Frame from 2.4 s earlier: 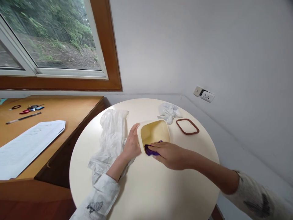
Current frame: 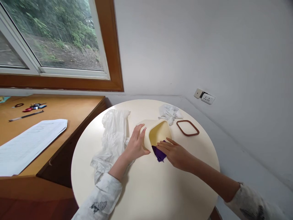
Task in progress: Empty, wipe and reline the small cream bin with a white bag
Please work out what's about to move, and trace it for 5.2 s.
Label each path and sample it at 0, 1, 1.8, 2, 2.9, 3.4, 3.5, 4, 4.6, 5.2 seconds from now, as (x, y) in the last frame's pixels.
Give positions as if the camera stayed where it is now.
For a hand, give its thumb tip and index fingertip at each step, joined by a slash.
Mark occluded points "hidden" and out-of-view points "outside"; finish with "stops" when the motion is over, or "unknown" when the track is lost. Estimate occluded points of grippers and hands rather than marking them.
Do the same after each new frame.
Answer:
small cream bin: (155, 135) (156, 135) (154, 137) (154, 136) (150, 127) (153, 124) (151, 124) (145, 126) (144, 124) (140, 123)
purple cloth: (159, 153) (155, 151) (152, 142) (151, 139) (147, 146) (133, 131) (134, 125) (157, 120) (164, 147) (190, 127)
left hand: (150, 148)/(148, 128) (150, 145)/(145, 128) (149, 144)/(147, 131) (148, 144)/(146, 129) (146, 139)/(135, 123) (146, 139)/(138, 124) (146, 140)/(136, 124) (146, 140)/(133, 121) (146, 139)/(129, 121) (143, 136)/(127, 121)
right hand: (168, 154)/(156, 147) (159, 153)/(155, 153) unknown

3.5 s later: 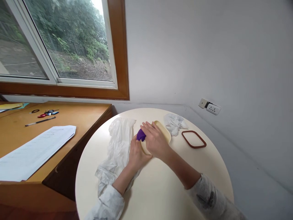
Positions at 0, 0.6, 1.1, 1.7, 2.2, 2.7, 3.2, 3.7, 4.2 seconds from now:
small cream bin: (158, 135) (151, 137) (151, 136) (151, 132) (154, 128) stops
purple cloth: (141, 135) (163, 131) (171, 159) (197, 139) (190, 143) (179, 150) (161, 168) (162, 145) (146, 155)
brown square bin rim: (194, 139) (194, 139) (194, 139) (193, 138) (194, 138) (187, 148) (166, 157) (159, 164) (159, 166)
left hand: (152, 151)/(143, 133) (152, 151)/(140, 131) (152, 149)/(136, 130) (149, 146)/(134, 130) (145, 144)/(142, 144) (147, 146)/(146, 149) (154, 149)/(155, 153) (150, 151)/(152, 151) unknown
right hand: (149, 135)/(141, 126) (170, 135)/(162, 125) (174, 155)/(165, 150) (195, 140)/(196, 137) (191, 144)/(189, 141) (179, 152)/(178, 149) (161, 170)/(157, 164) (162, 149)/(157, 141) (149, 160)/(143, 148)

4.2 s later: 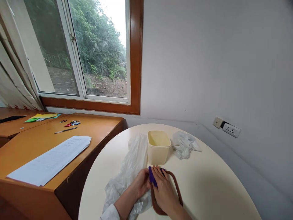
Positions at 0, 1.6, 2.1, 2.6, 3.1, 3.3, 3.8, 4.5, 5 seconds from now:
purple cloth: (153, 176) (158, 196) (159, 204) (163, 201) (162, 201) (165, 199) (174, 185) (185, 183) (181, 185)
brown square bin rim: (167, 193) (165, 177) (160, 178) (154, 181) (162, 180) (157, 179) (154, 187) (162, 192) (164, 198)
right hand: (156, 183)/(150, 167) (163, 207)/(150, 197) (162, 212)/(154, 212) (166, 206)/(157, 212) (167, 208)/(153, 207) (169, 207)/(157, 210) (183, 198)/(173, 201) (182, 178)/(177, 174) (175, 185)/(174, 188)

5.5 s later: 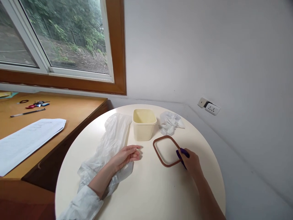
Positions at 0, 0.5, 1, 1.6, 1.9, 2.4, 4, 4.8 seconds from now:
purple cloth: (183, 156) (191, 163) (196, 165) (198, 172) stops
brown square bin rim: (168, 151) (177, 148) stops
large white plastic bag: (110, 147) (110, 147) (110, 147) (110, 147) (110, 147) (114, 163) (112, 174) (132, 162)
left hand: (138, 149)/(141, 147) (136, 149)/(139, 147) (136, 149)/(139, 148) (137, 148)/(139, 147) (119, 137)/(119, 134) (122, 147)/(121, 138) (119, 142)/(115, 142) (113, 140)/(106, 144)
right hand: (179, 150)/(182, 158) (188, 151)/(188, 158) (195, 150)/(193, 154) (201, 153)/(209, 146) (189, 153)/(188, 146) (138, 162)/(134, 154) (135, 163)/(136, 149) unknown

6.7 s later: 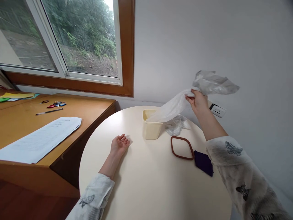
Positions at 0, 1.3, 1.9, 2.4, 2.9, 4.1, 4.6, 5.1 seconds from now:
small cream bin: (152, 125) (152, 125) (152, 125) (153, 126) (153, 138) (154, 135) stops
large white plastic bag: (190, 96) (172, 129) (157, 142) (152, 145) (154, 163) (154, 153) (151, 142) (153, 142)
left hand: (124, 137)/(123, 135) (125, 137)/(124, 135) (136, 136)/(137, 128) (144, 134)/(145, 123) (141, 147)/(141, 135) (133, 149)/(127, 150) (122, 131)/(122, 129) (125, 129)/(123, 126)
right hand: (191, 90)/(195, 89) (173, 127)/(168, 119) (164, 128)/(160, 121) (163, 132)/(159, 125) (165, 142)/(158, 135) (177, 151)/(174, 144) (180, 131)/(176, 128) (180, 126)/(179, 123)

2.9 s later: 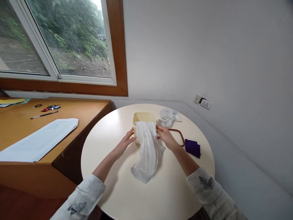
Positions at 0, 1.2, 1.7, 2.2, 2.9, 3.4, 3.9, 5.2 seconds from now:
large white plastic bag: (147, 149) (146, 139) (144, 132) (146, 131) (143, 122) (143, 132) (142, 134) (145, 135)
left hand: (136, 136)/(135, 127) (127, 136)/(122, 138) (118, 124)/(117, 123) (120, 122)/(119, 119) (123, 109)/(122, 113) (128, 125)/(127, 128) unknown
right hand: (156, 131)/(151, 126) (166, 137)/(164, 132) (169, 121)/(166, 119) (169, 117)/(168, 114) (162, 110)/(162, 109) (157, 122)/(158, 121) (159, 124)/(160, 118) (155, 135)/(157, 139)

